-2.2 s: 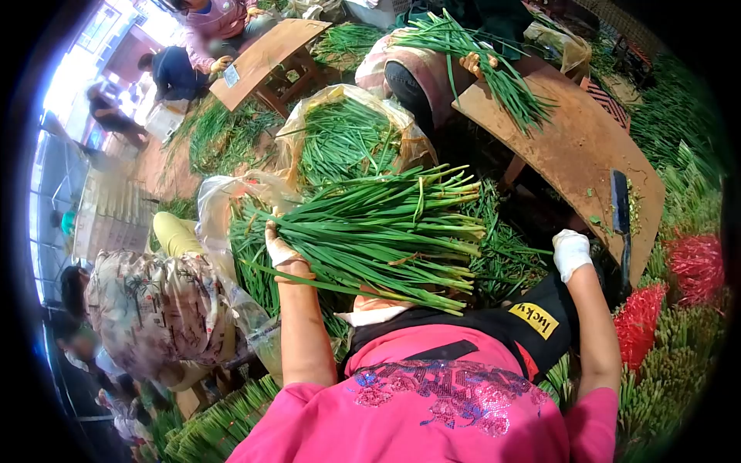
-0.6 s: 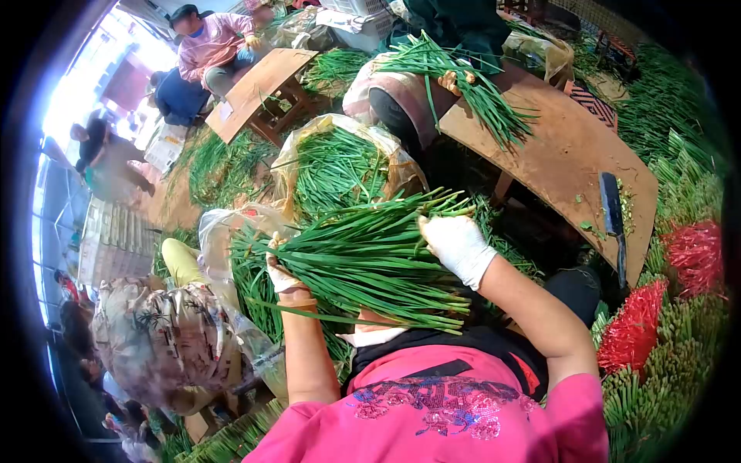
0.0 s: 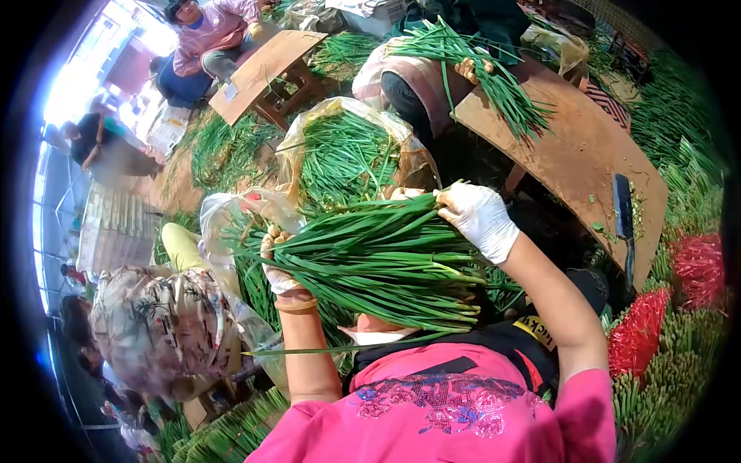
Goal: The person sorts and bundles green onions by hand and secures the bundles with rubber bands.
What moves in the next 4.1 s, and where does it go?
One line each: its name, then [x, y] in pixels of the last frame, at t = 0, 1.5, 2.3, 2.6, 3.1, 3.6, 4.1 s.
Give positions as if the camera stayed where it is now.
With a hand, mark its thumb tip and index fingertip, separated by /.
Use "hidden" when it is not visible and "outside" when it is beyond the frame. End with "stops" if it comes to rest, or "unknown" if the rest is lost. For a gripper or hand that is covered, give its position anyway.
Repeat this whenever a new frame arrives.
bunch of green onions: [373, 257] [351, 264] [351, 263] [348, 259] [353, 259] [376, 256] [369, 260]
left hand: [265, 239]/[272, 233] [238, 254]/[244, 248] [244, 249]/[250, 240] [236, 244]/[244, 236] [253, 231]/[261, 224] [270, 239]/[277, 235] [269, 255]/[276, 248]
right hand: [442, 213]/[441, 199] [559, 230]/[564, 231] [442, 232]/[431, 230] [578, 157]/[572, 143] [440, 272]/[428, 243] [481, 262]/[477, 259] [547, 244]/[545, 229]

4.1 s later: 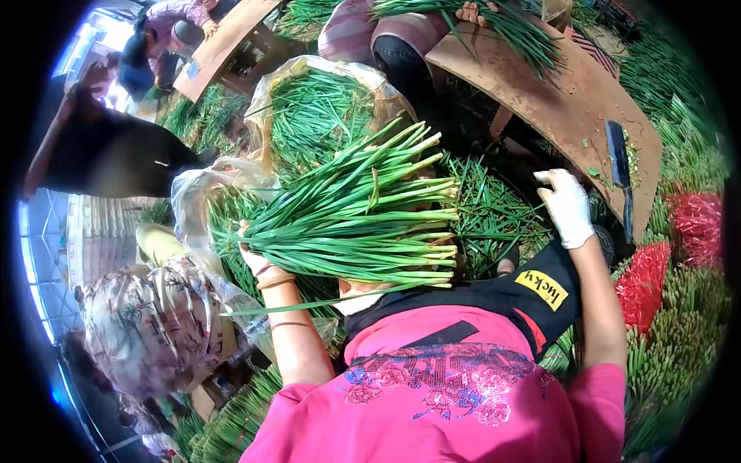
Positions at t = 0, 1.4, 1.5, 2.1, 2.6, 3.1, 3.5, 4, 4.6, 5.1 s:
bunch of green onions: [350, 220] [353, 219] [354, 215] [351, 215] [352, 212] [343, 221] [339, 222] [323, 239] [344, 215] [348, 220]
left hand: [243, 229]/[249, 221] [248, 238]/[257, 224] [249, 235]/[260, 223] [247, 234]/[259, 223] [246, 230]/[258, 220] [244, 225]/[252, 216] [235, 220]/[240, 215] [254, 204]/[264, 181] [237, 218]/[241, 206] [241, 235]/[249, 224]
right hand: [543, 190]/[541, 175] [475, 239]/[468, 206] [446, 249]/[438, 233] [576, 173]/[567, 183] [472, 204]/[468, 199] [437, 197]/[436, 197] [405, 162]/[402, 155] [211, 202]/[199, 196] [447, 106]/[441, 96] [469, 196]/[467, 193]

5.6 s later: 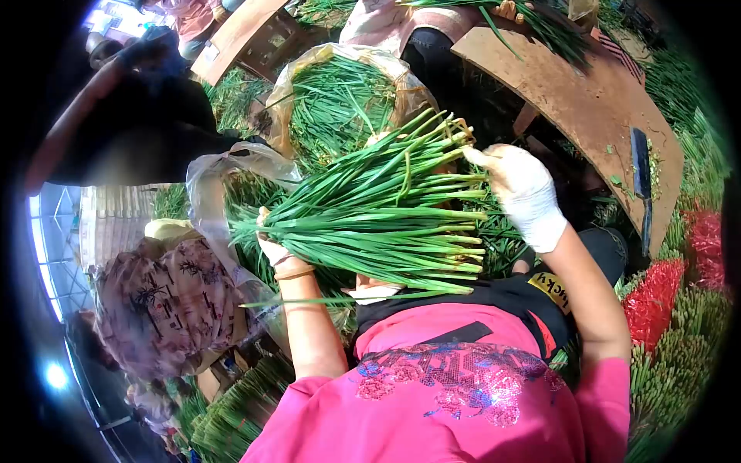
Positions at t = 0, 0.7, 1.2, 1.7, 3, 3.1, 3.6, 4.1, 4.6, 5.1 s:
bunch of green onions: [370, 214] [370, 207] [368, 209] [372, 210] [349, 214] [346, 207] [401, 96] [621, 216] [640, 225] [645, 230]
left hand: [261, 221]/[262, 210] [259, 207]/[263, 204] [253, 221]/[260, 210] [266, 213]/[284, 199] [245, 213]/[250, 201] [238, 212]/[242, 198] [124, 227]/outside [477, 144]/[488, 128] [502, 220]/[494, 215] [551, 168]/[551, 156]
right hand: [494, 172]/[477, 156] [511, 160]/[512, 126] [553, 176]/[553, 161] [497, 170]/[501, 156] [425, 224]/[407, 154] [389, 308]/[361, 223] [412, 96]/[420, 42] [716, 187]/[711, 147] unknown

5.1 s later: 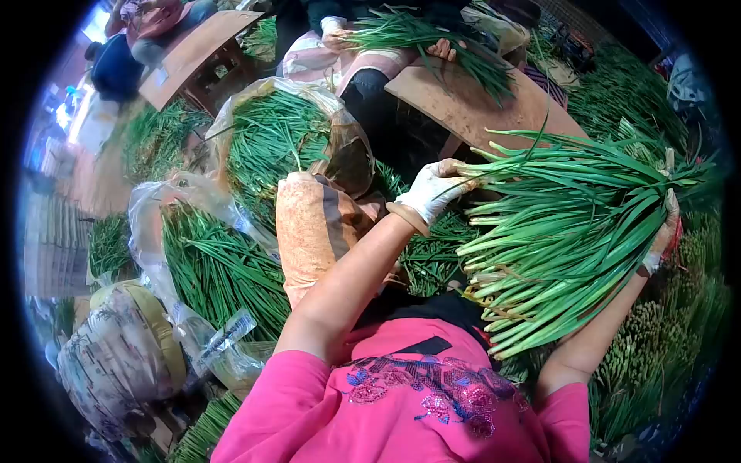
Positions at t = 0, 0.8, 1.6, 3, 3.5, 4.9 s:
bunch of green onions: [567, 222] [594, 224] [563, 217] [592, 213] [580, 211] [560, 219]
left hand: [474, 184]/[474, 175] [494, 251]/[500, 236] [485, 267]/[496, 252] [396, 247]/[400, 215] [427, 216]/[425, 235] [404, 98]/[411, 100]
right hand: [674, 197]/[668, 171] [688, 201]/[686, 157] [660, 178]/[653, 134] [671, 211]/[661, 199] [668, 208]/[658, 194] [647, 187]/[638, 165]

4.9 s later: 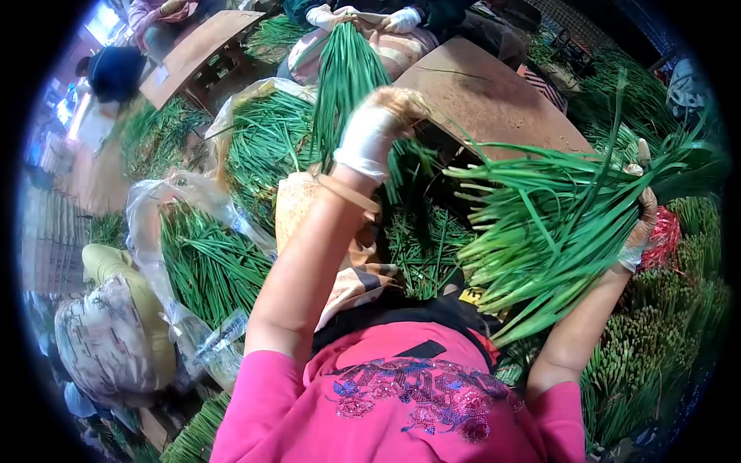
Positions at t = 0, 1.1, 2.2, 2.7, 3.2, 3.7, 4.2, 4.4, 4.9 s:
bunch of green onions: [558, 222] [555, 199] [566, 238] [580, 245] [585, 250] [671, 205] [657, 183] [649, 193] [603, 140]
left hand: [403, 99]/[410, 101] [513, 264]/[503, 250] [340, 65]/[344, 66] [412, 254]/[403, 244] [330, 216]/[343, 220] [419, 226]/[438, 188] [536, 123]/[529, 97] [533, 215]/[533, 211] [556, 95]/[561, 111]
right hand: [645, 190]/[636, 168] [629, 176]/[625, 145] [677, 222]/[670, 200] [703, 244]/[700, 203] [702, 246]/[700, 206] unknown

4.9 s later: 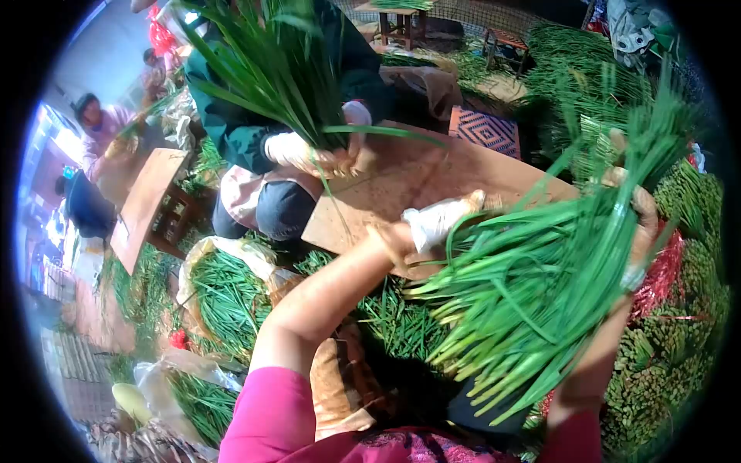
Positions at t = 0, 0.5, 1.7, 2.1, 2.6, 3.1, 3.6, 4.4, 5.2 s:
bunch of green onions: [544, 278] [438, 233] [460, 242] [551, 160] [456, 180] [393, 210] [424, 216] [417, 215] [421, 222]
left hand: [475, 202]/[493, 207] [387, 231]/[382, 216] [468, 234]/[449, 220] [529, 236]/[514, 127] [489, 134]/[480, 123] [334, 190]/[322, 180] [400, 237]/[386, 213] [394, 260]/[377, 252] [376, 254]/[369, 256]
right hand: [645, 187]/[620, 150] [521, 206]/[522, 188] [465, 230]/[470, 230] [534, 193]/[548, 164] [493, 126]/[476, 127] [462, 204]/[474, 190] [441, 251]/[451, 266] [395, 226]/[396, 226] [485, 309]/[502, 311]

